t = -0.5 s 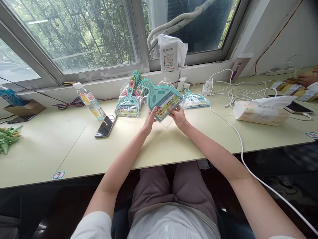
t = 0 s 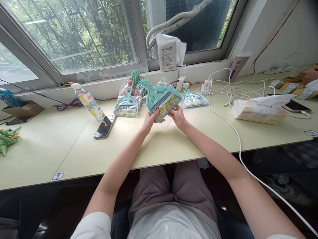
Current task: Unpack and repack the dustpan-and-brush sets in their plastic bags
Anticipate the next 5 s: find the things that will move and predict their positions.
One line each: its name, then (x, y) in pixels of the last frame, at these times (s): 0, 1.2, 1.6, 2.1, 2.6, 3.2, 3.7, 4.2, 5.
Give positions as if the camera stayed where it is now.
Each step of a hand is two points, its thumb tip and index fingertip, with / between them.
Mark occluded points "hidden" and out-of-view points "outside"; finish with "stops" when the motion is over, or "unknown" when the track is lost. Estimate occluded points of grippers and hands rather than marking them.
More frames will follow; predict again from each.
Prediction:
bagged teal dustpan-and-brush set: (162, 100) (162, 100) (162, 100) (162, 100) (162, 100) (157, 101) (152, 105) (156, 107) (158, 106)
left hand: (160, 111)/(160, 108) (161, 111)/(161, 109) (161, 111)/(161, 109) (161, 111)/(160, 108) (161, 111)/(160, 108) (155, 111)/(153, 108) (147, 112)/(148, 109) (150, 114)/(152, 112) (154, 116)/(155, 113)

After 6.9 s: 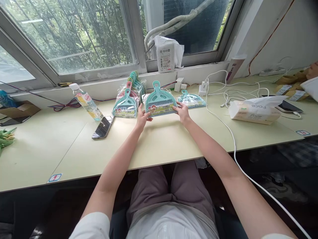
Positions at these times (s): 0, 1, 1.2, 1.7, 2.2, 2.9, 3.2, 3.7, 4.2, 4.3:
left hand: (151, 112)/(144, 103) (154, 115)/(150, 108) (154, 115)/(150, 108) (156, 114)/(151, 109) (154, 114)/(150, 107) (153, 112)/(150, 107) (153, 112)/(151, 107) (151, 111)/(149, 107) (151, 109)/(151, 107) (152, 110)/(153, 107)
right hand: (171, 106)/(174, 102) (170, 107)/(171, 104) (166, 110)/(169, 105) (164, 112)/(170, 105) (166, 109)/(169, 104) (170, 105)/(169, 103) (171, 103)/(170, 104) (166, 110)/(167, 104) (168, 109)/(169, 103) (169, 108)/(172, 102)

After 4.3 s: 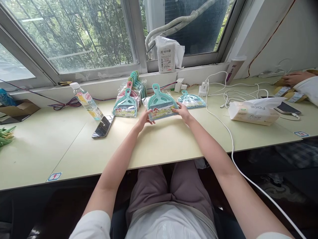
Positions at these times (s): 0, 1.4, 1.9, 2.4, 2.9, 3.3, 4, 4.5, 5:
bagged teal dustpan-and-brush set: (161, 104) (193, 104) (191, 101) (187, 99) stops
left hand: (152, 110)/(153, 107) (152, 114)/(154, 113) (154, 116)/(156, 117) (155, 118)/(158, 118) (155, 119)/(158, 118) (156, 119)/(158, 118) (155, 118)/(158, 118) (139, 113)/(138, 107) (135, 117)/(135, 111)
right hand: (169, 108)/(172, 102) (204, 108)/(208, 103) (203, 103)/(207, 100) (198, 102)/(201, 99) (191, 102)/(192, 105) (184, 105)/(184, 106) (182, 109)/(179, 106) (181, 110)/(178, 106) (182, 107)/(180, 106)

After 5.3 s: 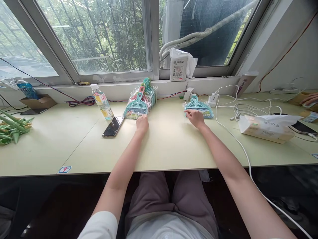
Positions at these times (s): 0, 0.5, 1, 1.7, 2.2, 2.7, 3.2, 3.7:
teal dustpan: (136, 108) (149, 115) (158, 124) (163, 118) (157, 111) (165, 112) (166, 114) (165, 116)
teal hand brush with blue bristles: (136, 108) (149, 115) (158, 124) (163, 118) (157, 111) (165, 112) (166, 114) (165, 116)
clear plastic bag: (136, 110) (149, 116) (158, 124) (163, 119) (157, 111) (165, 113) (167, 115) (165, 116)
colorful paper label card: (134, 116) (146, 123) (155, 124) (167, 125) (162, 115) (171, 117) stops
left hand: (144, 121)/(148, 118) (164, 127)/(166, 126) (172, 133)/(180, 133) (156, 115)/(155, 116) (149, 111)/(150, 110) (154, 110)/(157, 111) (155, 116)/(154, 115) unknown
right hand: (187, 113)/(184, 112) (170, 119)/(169, 116) (169, 124)/(171, 126) (174, 112)/(174, 111) (167, 118)/(165, 122) (171, 116)/(174, 114) (175, 114)/(177, 110) (173, 115)/(174, 111)

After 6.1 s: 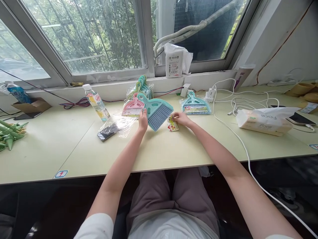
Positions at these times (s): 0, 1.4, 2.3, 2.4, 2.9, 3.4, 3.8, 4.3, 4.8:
teal dustpan: (157, 112) (162, 112) (163, 126) (163, 126) (163, 126) (163, 126) (163, 126) (162, 125) (167, 128)
teal hand brush with blue bristles: (157, 112) (184, 117) (185, 123) (185, 123) (185, 123) (185, 123) (185, 125) (182, 125) (174, 128)
colorful paper label card: (172, 123) hidden (173, 116) (173, 116) (173, 116) (173, 116) (173, 116) hidden hidden
left hand: (146, 107)/(145, 105) (150, 109)/(153, 108) (150, 116)/(152, 118) (148, 114)/(150, 116) (146, 113)/(148, 114) (147, 114)/(148, 115) (153, 119)/(151, 121) (152, 119)/(151, 122) (159, 122)/(158, 126)
right hand: (170, 119)/(170, 116) (184, 98)/(178, 113) (184, 107)/(184, 114) (187, 104)/(185, 112) (193, 101)/(190, 109) (188, 105)/(188, 111) (178, 118)/(181, 118) (175, 119)/(178, 118) (169, 122)/(172, 121)

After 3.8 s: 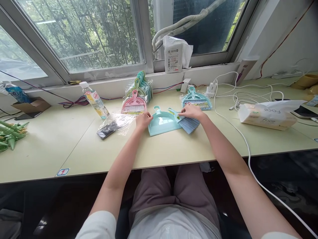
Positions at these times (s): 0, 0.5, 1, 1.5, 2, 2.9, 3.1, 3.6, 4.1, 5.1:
teal dustpan: (162, 123) (162, 122) (167, 125) (175, 127) (176, 127) (173, 125) (168, 115) (165, 111) (153, 106) (155, 108)
teal hand brush with blue bristles: (185, 121) (183, 121) (174, 125) (175, 126) (176, 126) (174, 124) (168, 116) (166, 112) (154, 106) (155, 109)
colorful paper label card: (172, 112) hidden hidden hidden hidden hidden hidden hidden (171, 115) (161, 128)
left hand: (153, 116)/(151, 118) (152, 116)/(151, 119) (159, 119)/(157, 123) (159, 120)/(163, 114) (159, 120)/(163, 120) (159, 116)/(163, 115) (154, 107)/(149, 97) (158, 113)/(159, 110) (145, 106)/(146, 106) (147, 108)/(147, 108)
right hand: (178, 115)/(181, 115) (175, 116)/(178, 115) (169, 119)/(172, 118) (167, 121)/(170, 120) (167, 122)/(170, 121) (165, 118)/(167, 118) (166, 107)/(167, 110) (177, 103)/(176, 105) (174, 116)/(169, 115) (171, 120)/(171, 120)

